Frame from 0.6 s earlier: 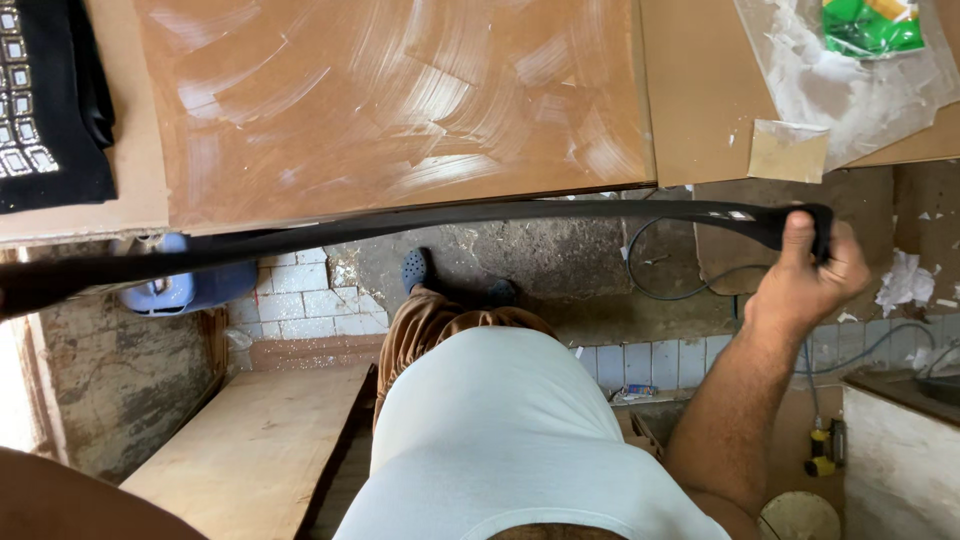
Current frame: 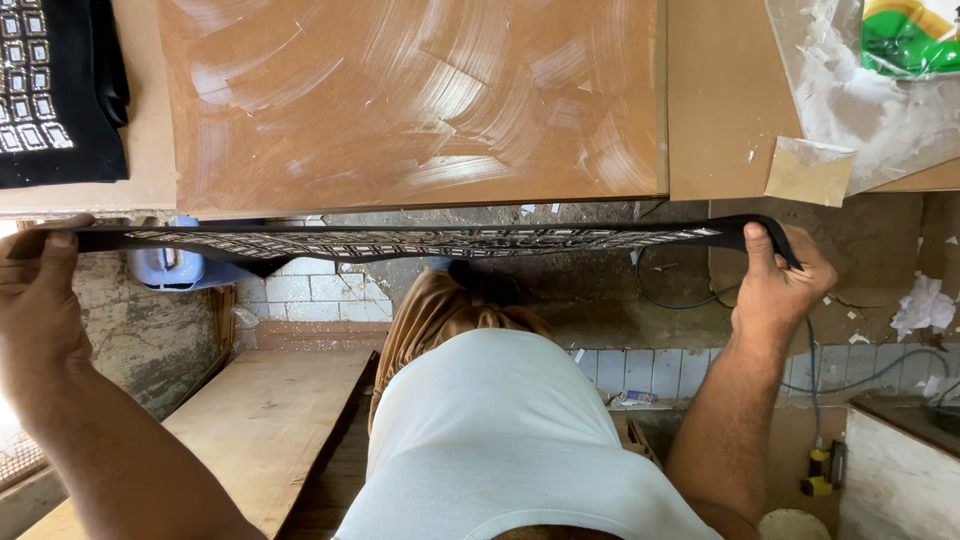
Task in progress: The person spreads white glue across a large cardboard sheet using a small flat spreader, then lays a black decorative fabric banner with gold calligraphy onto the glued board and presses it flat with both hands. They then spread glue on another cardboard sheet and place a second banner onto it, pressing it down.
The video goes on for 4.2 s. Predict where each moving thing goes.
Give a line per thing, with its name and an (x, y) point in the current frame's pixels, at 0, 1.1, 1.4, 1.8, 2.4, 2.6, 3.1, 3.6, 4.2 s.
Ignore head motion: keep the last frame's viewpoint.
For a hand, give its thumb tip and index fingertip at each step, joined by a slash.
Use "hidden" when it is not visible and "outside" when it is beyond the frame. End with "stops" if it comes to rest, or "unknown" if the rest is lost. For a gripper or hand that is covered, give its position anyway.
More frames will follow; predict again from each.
black fabric banner with gold calligraphy: (427, 241) (400, 115) (392, 109) (380, 96) (388, 73) (394, 77) (401, 97) (399, 83) (395, 79)
left hand: (67, 237)/(51, 223) outside outside outside outside outside outside outside outside
right hand: (747, 225)/(758, 228) outside outside outside outside outside outside outside outside

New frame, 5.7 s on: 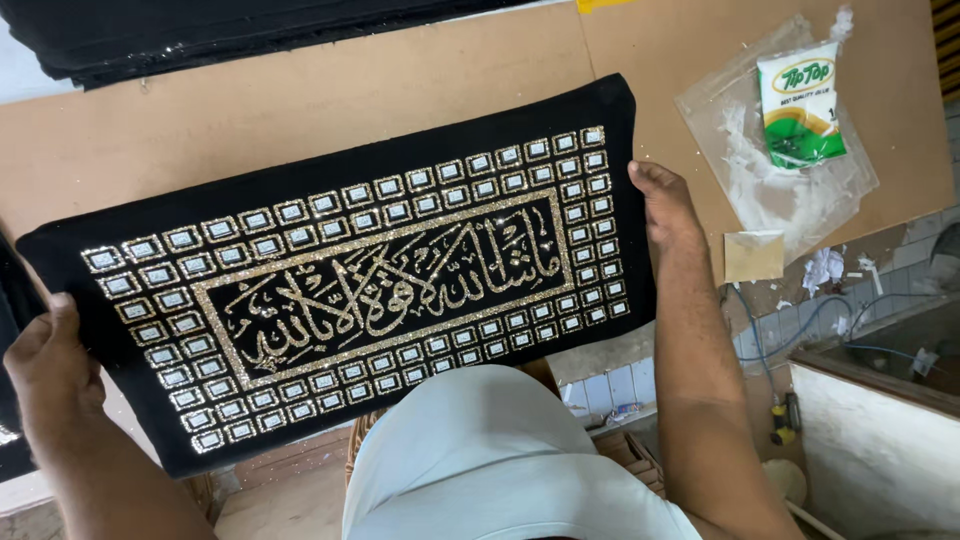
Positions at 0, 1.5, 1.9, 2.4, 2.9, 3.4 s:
left hand: (63, 297)/(87, 315) (79, 343)/(68, 357) (129, 415)/(141, 431) (123, 408)/(148, 410) (129, 397)/(152, 407) (165, 333)/(111, 330)
right hand: (630, 159)/(624, 163) (640, 206)/(652, 201) (636, 267)/(640, 271) (636, 259)/(638, 272) (637, 260)/(638, 271) (597, 222)/(624, 195)

